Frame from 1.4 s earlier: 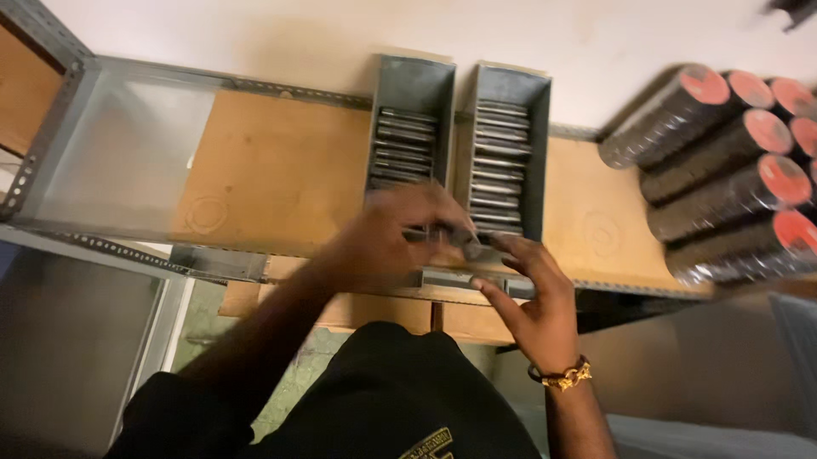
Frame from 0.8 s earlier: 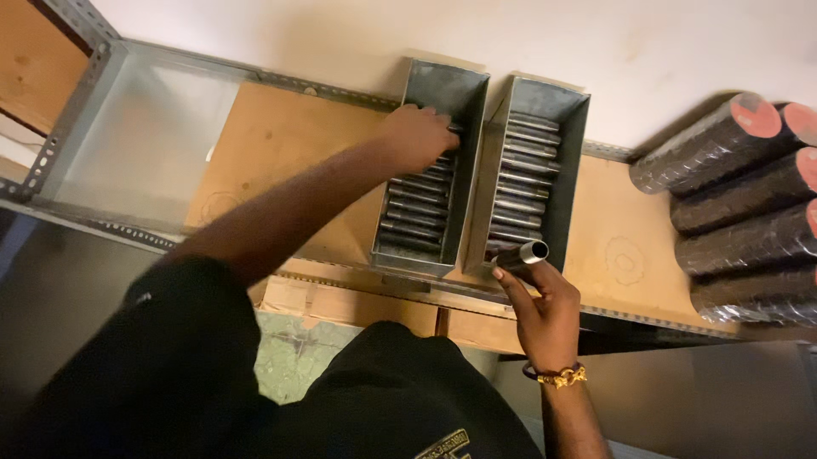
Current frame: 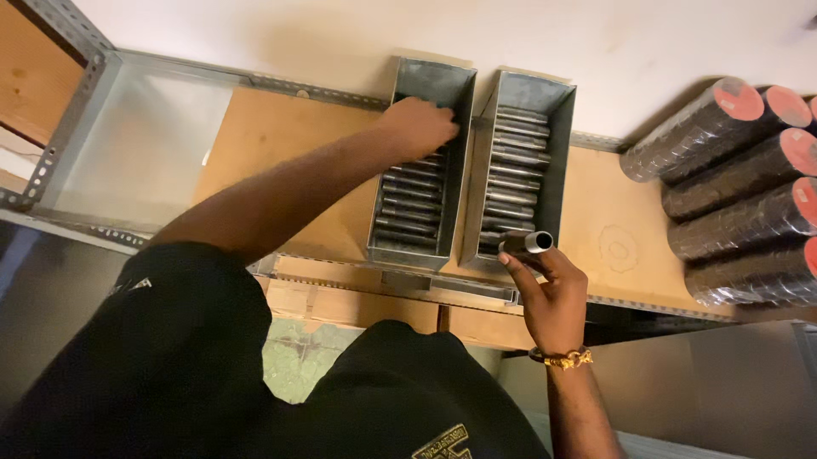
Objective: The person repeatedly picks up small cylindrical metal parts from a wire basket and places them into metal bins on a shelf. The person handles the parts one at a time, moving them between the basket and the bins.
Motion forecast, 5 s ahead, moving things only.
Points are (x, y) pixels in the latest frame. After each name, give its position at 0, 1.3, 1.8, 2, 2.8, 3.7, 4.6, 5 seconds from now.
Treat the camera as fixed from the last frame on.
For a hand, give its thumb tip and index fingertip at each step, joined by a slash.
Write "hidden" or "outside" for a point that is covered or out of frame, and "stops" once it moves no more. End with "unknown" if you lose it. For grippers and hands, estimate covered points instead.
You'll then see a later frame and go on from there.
short dark steel pipe nipple: hidden hidden hidden hidden hidden outside (577, 273) (536, 145)
left hand: (433, 141)/(437, 135) (441, 139)/(442, 133) (432, 165)/(424, 137) (455, 187)/(438, 167) outside outside (554, 279)/(584, 255) (526, 161)/(538, 141)
right hand: (504, 259)/(508, 251) (433, 225)/(451, 191) (502, 308)/(519, 278) (547, 400)/(585, 372) outside outside outside (589, 458)/(586, 431)

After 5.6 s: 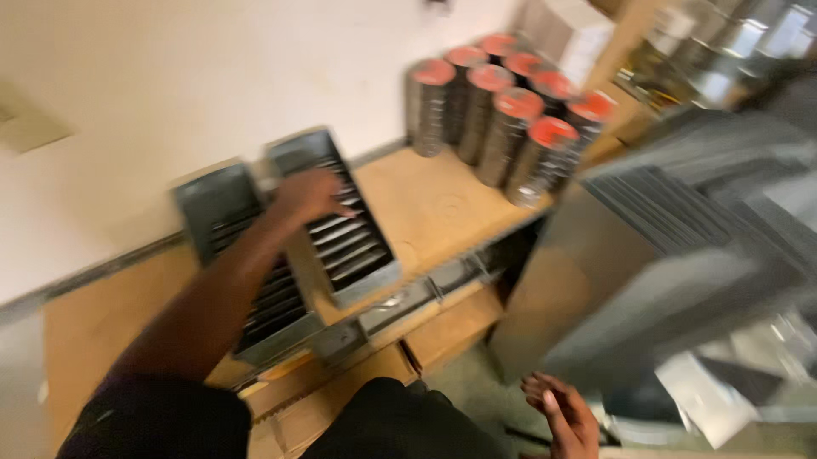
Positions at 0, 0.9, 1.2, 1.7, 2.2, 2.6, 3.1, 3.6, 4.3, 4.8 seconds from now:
short dark steel pipe nipple: hidden hidden hidden outside outside (457, 391) (241, 224) hidden hidden hidden
left hand: (347, 218)/(319, 200) outside outside outside outside (457, 408)/(457, 374) (237, 232)/(234, 221) (238, 256)/(231, 247) outside outside
right hand: (546, 392)/(536, 373) outside outside outside outside (485, 434)/(481, 409) (409, 361)/(400, 345) (452, 347)/(447, 338) outside outside

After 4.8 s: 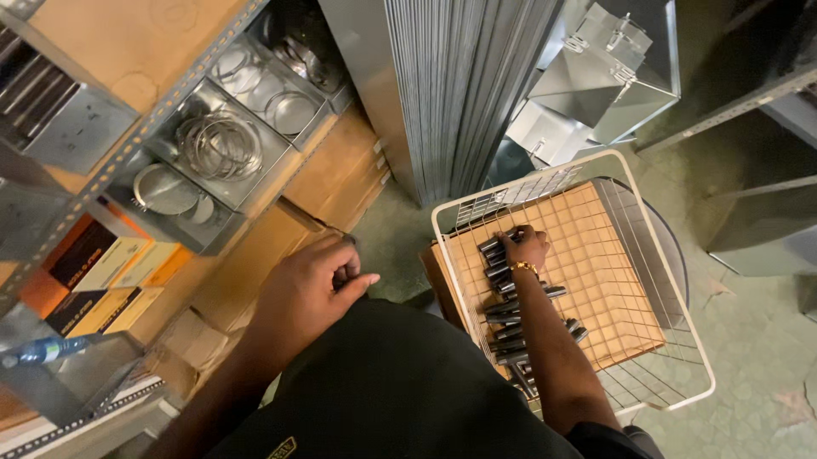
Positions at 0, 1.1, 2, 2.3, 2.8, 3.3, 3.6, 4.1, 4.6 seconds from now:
short dark steel pipe nipple: (514, 236) (298, 266) outside hidden hidden hidden hidden hidden hidden
left hand: (372, 279)/(350, 279) (290, 279)/(286, 257) outside outside (108, 173)/(94, 181) (405, 295)/(398, 283) (480, 274)/(477, 268) (512, 259)/(501, 254) (506, 254)/(493, 249)
right hand: (496, 233)/(517, 231) (320, 278)/(347, 271) (127, 174)/(127, 165) (153, 180)/(156, 179) (325, 240)/(337, 250) (453, 305)/(461, 323) (492, 314)/(495, 336) (487, 315)/(492, 334) (480, 317)/(485, 334)

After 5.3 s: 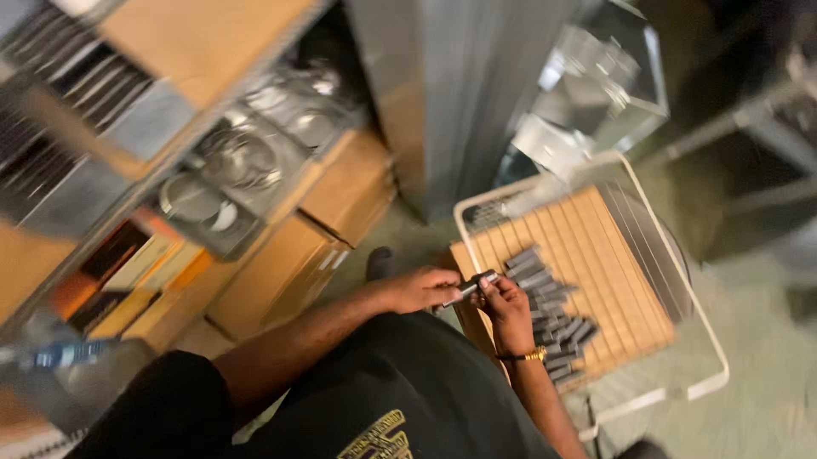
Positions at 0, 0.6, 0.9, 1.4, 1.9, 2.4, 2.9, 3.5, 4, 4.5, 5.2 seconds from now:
short dark steel pipe nipple: (468, 287) (157, 187) (22, 142) hidden hidden hidden hidden hidden hidden hidden hidden
short dark steel pipe nipple: (521, 259) (521, 259) (521, 259) (521, 259) (521, 259) (521, 259) (511, 259) (479, 214) (315, 192) outside hidden
left hand: (454, 292)/(460, 296) (152, 205)/(175, 188) (18, 166)/outside (27, 179)/(41, 174) (125, 125)/(109, 142) (382, 215)/(372, 205) (412, 235)/(402, 229) (412, 228)/(406, 212) (301, 214)/(300, 199) outside (9, 172)/(23, 177)
right hand: (482, 281)/(478, 283) (346, 223)/(345, 211) (307, 195)/(309, 191) (310, 187)/(313, 186) (405, 206)/(405, 208) (518, 277)/(538, 279) (494, 273)/(523, 238) (448, 237)/(527, 183) (304, 253)/(300, 177) (268, 220)/(249, 141) (352, 193)/(353, 173)

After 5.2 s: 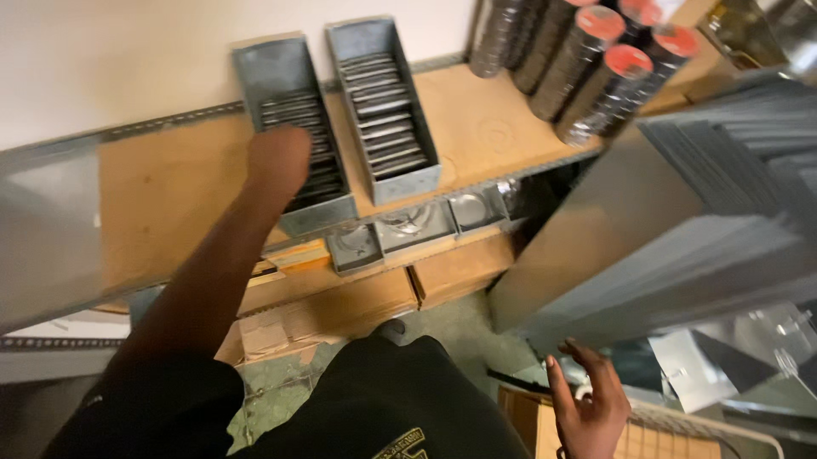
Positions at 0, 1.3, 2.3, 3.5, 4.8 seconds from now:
short dark steel pipe nipple: hidden (587, 455) (591, 406) hidden hidden
left hand: (292, 158)/(296, 164) (582, 425)/(565, 418) (573, 424)/(575, 396) (284, 168)/(284, 171) outside/(574, 445)
right hand: (553, 359)/(566, 344) (563, 456)/(606, 447) (557, 440)/(628, 428) (485, 314)/(538, 258) outside

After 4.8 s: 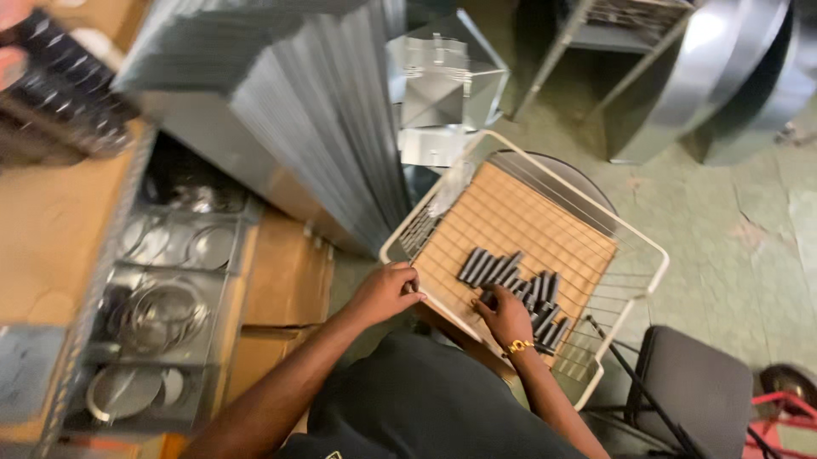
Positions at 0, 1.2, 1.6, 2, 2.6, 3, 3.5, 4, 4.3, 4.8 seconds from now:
short dark steel pipe nipple: (468, 264) (454, 260) (364, 268) (118, 341) outside hidden hidden hidden hidden hidden
left hand: (422, 300)/(413, 292) (463, 263)/(455, 254) (369, 272)/(367, 265) (133, 353)/(123, 327) outside outside outside (202, 341)/(192, 343) (368, 297)/(362, 299) (427, 300)/(422, 287)
right hand: (472, 305)/(481, 293) (451, 283)/(465, 236) (384, 303)/(399, 237) (292, 315)/(274, 264) (136, 371)/(90, 329) (101, 397)/(42, 355) (158, 357)/(116, 316) (339, 286)/(331, 256) (406, 274)/(405, 257) (460, 288)/(474, 252)

